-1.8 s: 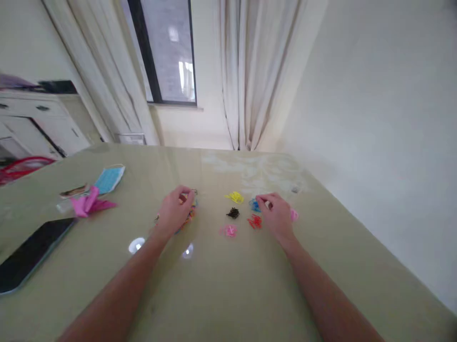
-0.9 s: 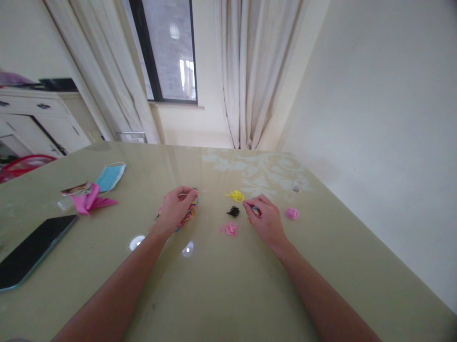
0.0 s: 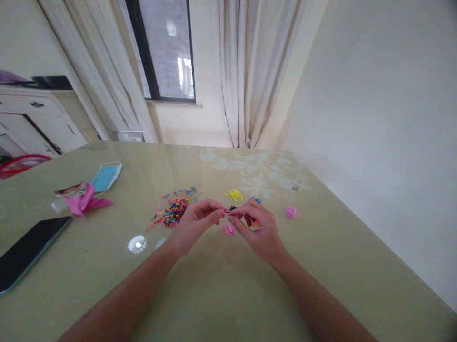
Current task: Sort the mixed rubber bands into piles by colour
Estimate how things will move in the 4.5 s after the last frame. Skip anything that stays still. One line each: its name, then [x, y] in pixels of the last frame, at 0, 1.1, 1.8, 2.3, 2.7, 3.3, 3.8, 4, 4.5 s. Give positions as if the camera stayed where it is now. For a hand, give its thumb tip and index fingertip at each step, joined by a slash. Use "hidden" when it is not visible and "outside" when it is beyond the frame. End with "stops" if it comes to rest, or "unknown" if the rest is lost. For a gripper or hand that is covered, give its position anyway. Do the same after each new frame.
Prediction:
pink rubber band: [226, 214] [233, 215] [229, 223] hidden hidden hidden hidden hidden hidden
yellow rubber band: hidden hidden [211, 198] [229, 214] [229, 214] [231, 217] [239, 205] [239, 202] [238, 191]
left hand: [227, 212]/[226, 213] [200, 200]/[204, 197] [209, 199]/[212, 200] [226, 213]/[226, 213] [226, 216]/[227, 215] [229, 217]/[230, 214] [207, 204]/[209, 193] [207, 203]/[209, 196] [202, 203]/[207, 204]
right hand: [230, 216]/[229, 216] [237, 213]/[235, 212] [231, 220]/[227, 221] [229, 215]/[227, 216] [232, 215]/[227, 215] [236, 216]/[232, 218] [241, 205]/[239, 207] [243, 202]/[240, 204] [241, 190]/[236, 192]

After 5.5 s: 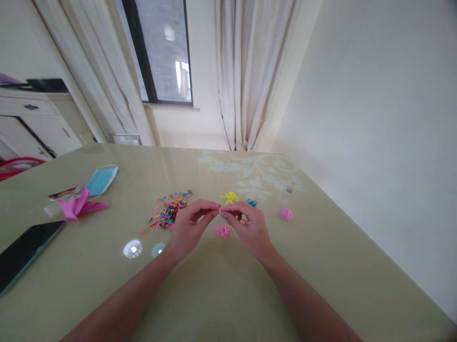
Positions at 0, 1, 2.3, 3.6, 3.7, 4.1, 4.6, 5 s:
pale pink rubber band: [220, 209] [231, 212] hidden hidden hidden hidden hidden hidden
blue rubber band: hidden hidden [225, 218] [251, 196] [251, 200] hidden hidden hidden
yellow rubber band: hidden hidden hidden hidden hidden hidden [198, 197] [209, 198]
black rubber band: hidden hidden hidden hidden hidden hidden [197, 202] [218, 232]
left hand: [218, 211]/[219, 210] [192, 206]/[193, 203] [224, 219]/[220, 215] [192, 207]/[192, 202] [191, 206]/[190, 204] [189, 205]/[193, 205] [198, 195]/[198, 196] [205, 198]/[206, 197]
right hand: [223, 211]/[220, 213] [235, 211]/[236, 210] [221, 221]/[224, 216] [255, 194]/[253, 197] [253, 197]/[252, 200] [253, 200]/[251, 202] [254, 195]/[253, 196] [229, 209]/[226, 206]

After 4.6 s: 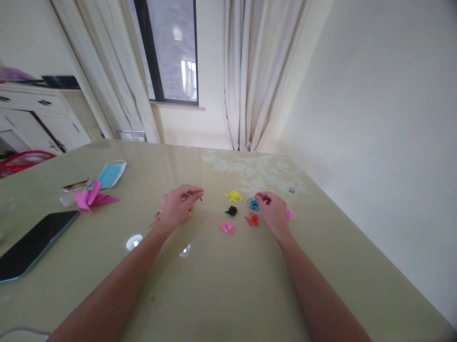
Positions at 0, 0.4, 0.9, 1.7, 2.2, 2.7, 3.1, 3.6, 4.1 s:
yellow rubber band: [202, 194] [214, 195] [200, 198] [223, 207] [226, 207] [229, 205] [231, 203] [233, 201] [235, 202]
black rubber band: [201, 199] [221, 229] stops
left hand: [202, 193]/[203, 193] [209, 196]/[210, 195] [199, 197]/[198, 200] [223, 209]/[222, 207] [220, 217]/[222, 209] [216, 221]/[219, 224] [212, 218]/[217, 220] [217, 220]/[217, 223] [222, 225]/[220, 227]
right hand: [256, 195]/[255, 196] [233, 206]/[230, 204] [232, 207]/[228, 205] [227, 211]/[224, 213] [233, 209]/[228, 211] [235, 206]/[230, 209] [236, 205]/[232, 207] stops

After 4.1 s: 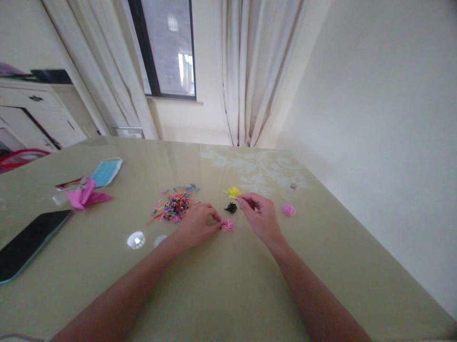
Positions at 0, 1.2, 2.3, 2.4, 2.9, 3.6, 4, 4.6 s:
black rubber band: [221, 226] [230, 207] hidden hidden hidden hidden hidden hidden
left hand: [222, 222]/[220, 224] [224, 207]/[226, 198] [201, 199]/[202, 201] [203, 197]/[204, 199] [220, 204]/[225, 205] [221, 203]/[223, 203] [221, 202]/[221, 201] [222, 204]/[222, 206]
right hand: [239, 199]/[235, 202] [235, 206]/[231, 205] [241, 194]/[239, 194] [242, 194]/[240, 193] [226, 203]/[223, 207] [229, 202]/[226, 204] stops

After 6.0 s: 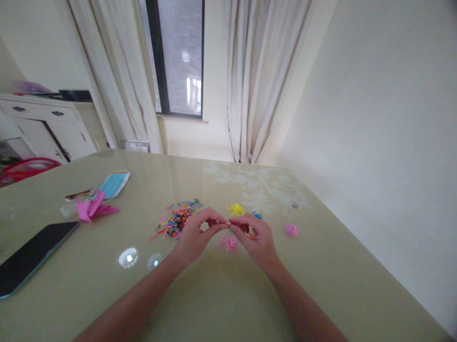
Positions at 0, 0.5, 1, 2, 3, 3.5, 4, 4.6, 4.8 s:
light pink rubber band: [228, 223] [233, 219] [252, 207] hidden hidden hidden hidden hidden hidden
yellow rubber band: hidden hidden hidden hidden [229, 226] [236, 221] [241, 211] hidden hidden
left hand: [228, 223]/[225, 225] [221, 218]/[221, 218] [203, 221]/[203, 225] [220, 225]/[224, 217] [225, 221]/[222, 224] [214, 212]/[215, 215] [199, 214]/[201, 216] [193, 206]/[201, 207] [193, 205]/[199, 206]
right hand: [232, 225]/[229, 223] [237, 222]/[234, 221] [257, 210]/[254, 209] [234, 223]/[233, 222] [238, 226]/[232, 236] [239, 219]/[236, 228] [243, 210]/[240, 215] [234, 213]/[230, 219] [231, 215]/[226, 222]

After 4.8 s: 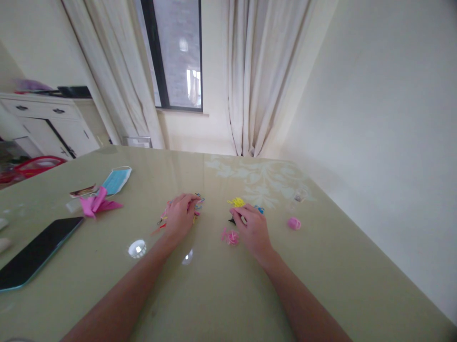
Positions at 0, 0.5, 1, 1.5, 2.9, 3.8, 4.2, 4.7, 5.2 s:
yellow rubber band: hidden hidden [223, 213] [224, 212] [241, 204] hidden hidden hidden hidden
left hand: [195, 199]/[201, 200] [201, 198]/[201, 198] [225, 215]/[223, 213] [225, 216]/[223, 209] [202, 213]/[203, 206] [201, 200]/[204, 201] [200, 201]/[204, 200] [195, 201]/[198, 198] [206, 201]/[210, 203]
right hand: [232, 209]/[228, 215] [229, 211]/[225, 218] [226, 213]/[222, 216] [229, 213]/[226, 216] [245, 203]/[242, 206] [240, 205]/[237, 209] [233, 211]/[230, 215] stops

